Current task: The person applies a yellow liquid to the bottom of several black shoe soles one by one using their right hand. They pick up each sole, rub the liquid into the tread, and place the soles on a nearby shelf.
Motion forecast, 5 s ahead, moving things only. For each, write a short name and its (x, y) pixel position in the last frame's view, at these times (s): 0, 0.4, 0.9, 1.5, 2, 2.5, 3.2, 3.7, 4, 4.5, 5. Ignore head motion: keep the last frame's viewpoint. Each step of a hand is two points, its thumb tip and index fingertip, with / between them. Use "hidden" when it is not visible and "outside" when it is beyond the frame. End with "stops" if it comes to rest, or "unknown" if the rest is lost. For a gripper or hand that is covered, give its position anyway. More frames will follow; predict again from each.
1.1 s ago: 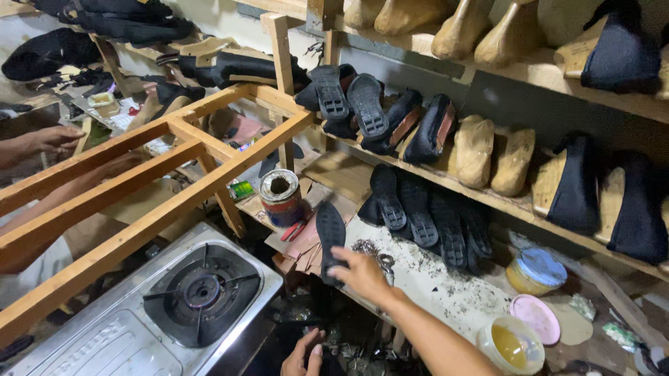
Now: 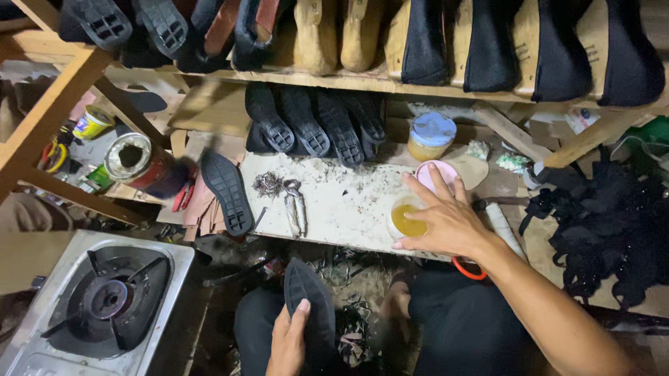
black rubber shoe sole: (310, 311) (330, 305) (354, 307) (352, 304) (341, 285) (325, 288) (334, 272) (351, 274) (331, 260) (348, 288) (368, 305)
left hand: (306, 303)/(314, 293) (325, 298)/(332, 285) (349, 293)/(360, 276) (347, 287)/(356, 274) (326, 265)/(336, 257) (332, 293)/(333, 276) (343, 295)/(342, 261) (353, 290)/(353, 250) (340, 270)/(333, 242) (336, 300)/(353, 286) (371, 311)/(370, 279)
right hand: (402, 253)/(408, 217) (405, 259)/(411, 228) (399, 306)/(381, 283) (398, 308)/(377, 306) (369, 318)/(364, 275) (403, 236)/(406, 198) (402, 275)/(390, 263) (394, 282)/(372, 279) (390, 293)/(369, 292) (411, 269)/(417, 214) (383, 253)/(383, 218)

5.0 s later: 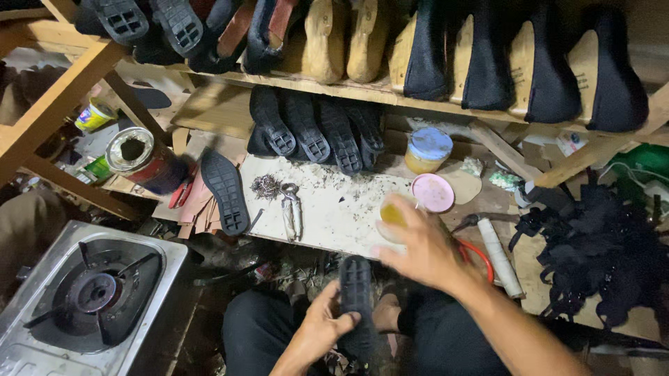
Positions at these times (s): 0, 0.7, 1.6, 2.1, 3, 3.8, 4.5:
black rubber shoe sole: (358, 311) (346, 308) (336, 310) (314, 311) (349, 284) (327, 253) (333, 327)
left hand: (360, 318)/(361, 287) (342, 303)/(347, 269) (333, 301)/(336, 277) (317, 320)/(317, 289) (348, 306)/(352, 262) (344, 274)/(331, 243) (281, 302)/(344, 286)
right hand: (375, 261)/(377, 226) (385, 292)/(373, 271) (378, 298)/(362, 296) (392, 245)/(401, 223) (383, 285)/(364, 279) (378, 305)/(362, 292) (379, 245)/(380, 217)

